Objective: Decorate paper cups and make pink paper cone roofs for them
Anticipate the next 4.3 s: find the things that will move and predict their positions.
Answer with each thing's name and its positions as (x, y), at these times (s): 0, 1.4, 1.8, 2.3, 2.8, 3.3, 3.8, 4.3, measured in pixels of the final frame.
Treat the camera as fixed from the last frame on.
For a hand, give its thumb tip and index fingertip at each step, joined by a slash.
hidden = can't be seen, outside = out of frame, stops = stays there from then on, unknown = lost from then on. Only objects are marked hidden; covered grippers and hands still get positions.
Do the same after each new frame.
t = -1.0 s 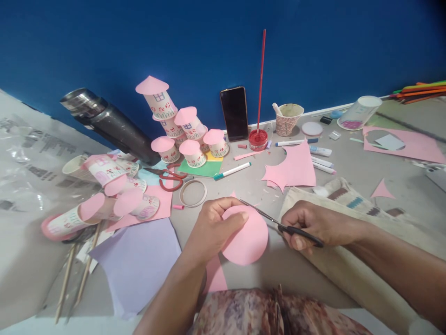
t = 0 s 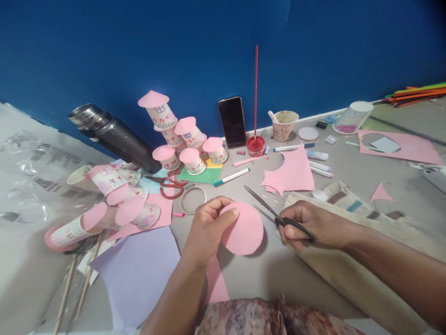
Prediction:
pink paper circle: (242, 229) (258, 220) (258, 226) (236, 206) (232, 205) (233, 203) (236, 205) (237, 204)
black-handled scissors: (279, 218) (281, 205) (283, 203) (278, 209) (277, 208) (275, 216) (272, 218) (271, 216)
left hand: (242, 209)/(236, 213) (256, 209)/(245, 216) (263, 215)/(256, 213) (236, 195)/(237, 200) (240, 201)/(232, 188) (242, 203)/(229, 186) (244, 204)/(231, 188) (245, 205)/(230, 189)
right hand: (279, 237)/(294, 247) (272, 231)/(285, 229) (273, 226)/(284, 228) (281, 222)/(280, 237) (281, 220)/(274, 236) (280, 228)/(276, 245) (273, 232)/(278, 245) (272, 230)/(282, 246)

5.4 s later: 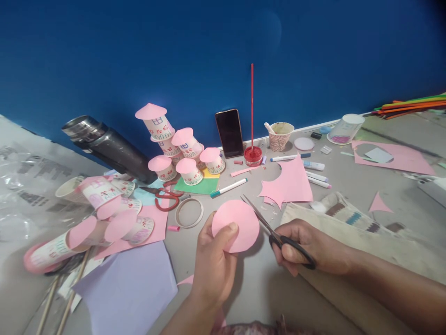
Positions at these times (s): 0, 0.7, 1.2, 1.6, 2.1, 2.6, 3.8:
pink paper circle: (236, 225) (235, 226) (235, 224) (231, 225) (242, 234) outside (253, 208)
black-handled scissors: (273, 234) (272, 234) (274, 226) (278, 209) (284, 204) (282, 209) (307, 183)
pink paper scrap: (219, 319) (219, 319) (219, 319) (219, 319) (219, 319) outside hidden
left hand: (238, 221)/(233, 212) (237, 221)/(232, 210) (238, 221)/(231, 203) (230, 218)/(227, 211) (244, 226)/(236, 222) outside (257, 201)/(253, 204)
right hand: (279, 253)/(288, 267) (273, 253)/(291, 265) (272, 244)/(284, 258) (275, 220)/(283, 240) (278, 214)/(283, 229) (274, 226)/(284, 233) (295, 188)/(300, 194)

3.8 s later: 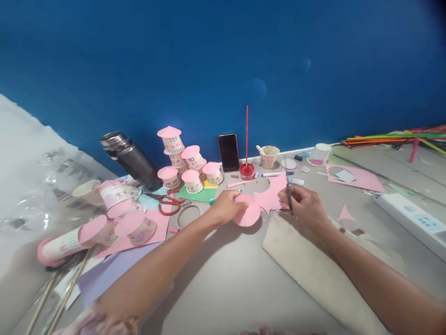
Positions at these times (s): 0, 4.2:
pink paper circle: (246, 210) (262, 202)
black-handled scissors: (289, 192) (299, 210)
right hand: (279, 195)/(284, 201) (307, 217)/(305, 216)

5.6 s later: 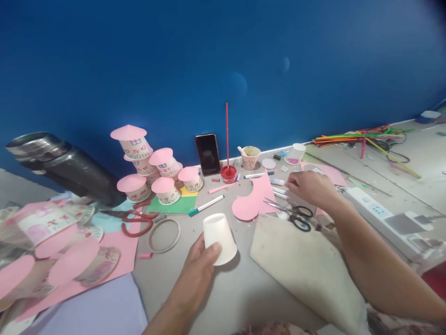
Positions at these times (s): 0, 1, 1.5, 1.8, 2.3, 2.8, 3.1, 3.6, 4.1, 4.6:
plain white paper cup: (220, 238) (214, 233) (202, 234) (205, 234) (207, 239) (208, 240) (207, 240) (209, 241) stops
white marker with pink end: (281, 195) (269, 182) (258, 202) (248, 222) (242, 239) (239, 244) (239, 250) (239, 246) stops
left hand: (221, 240)/(225, 226) (225, 242)/(210, 224) (194, 229)/(207, 220) (195, 227)/(211, 220) (198, 225)/(215, 222) (201, 227)/(212, 224) (201, 227)/(214, 226) (202, 228)/(213, 225) stops
right hand: (287, 184)/(288, 191) (275, 192)/(275, 194) unknown

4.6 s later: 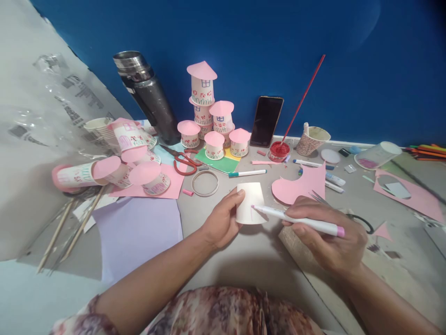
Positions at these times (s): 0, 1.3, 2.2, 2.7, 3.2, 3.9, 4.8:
white marker with pink end: (299, 220) (299, 222) (302, 222) (307, 224) (311, 222) (315, 227) (317, 230)
right hand: (290, 223)/(287, 216) (289, 223)/(286, 215) (292, 224)/(290, 216) (295, 226)/(294, 217) (299, 221)/(297, 215) (301, 228)/(299, 220) (307, 231)/(302, 223)

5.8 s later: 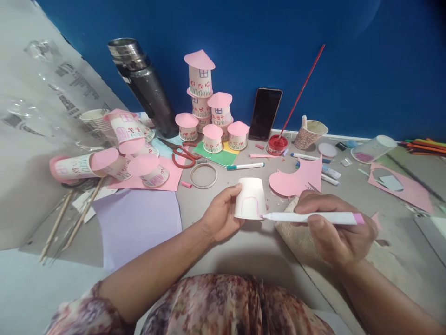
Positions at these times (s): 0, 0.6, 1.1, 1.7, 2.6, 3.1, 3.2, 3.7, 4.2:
left hand: (244, 184)/(258, 186) (247, 189)/(254, 186) (249, 190)/(255, 186) (250, 192)/(256, 186) stops
right hand: (307, 215)/(299, 212) (301, 212)/(296, 204) (299, 210)/(294, 204) (301, 213)/(295, 205) (299, 217)/(292, 209) (299, 222)/(291, 213) (300, 222)/(291, 213) (302, 214)/(294, 208) (304, 215)/(296, 209)

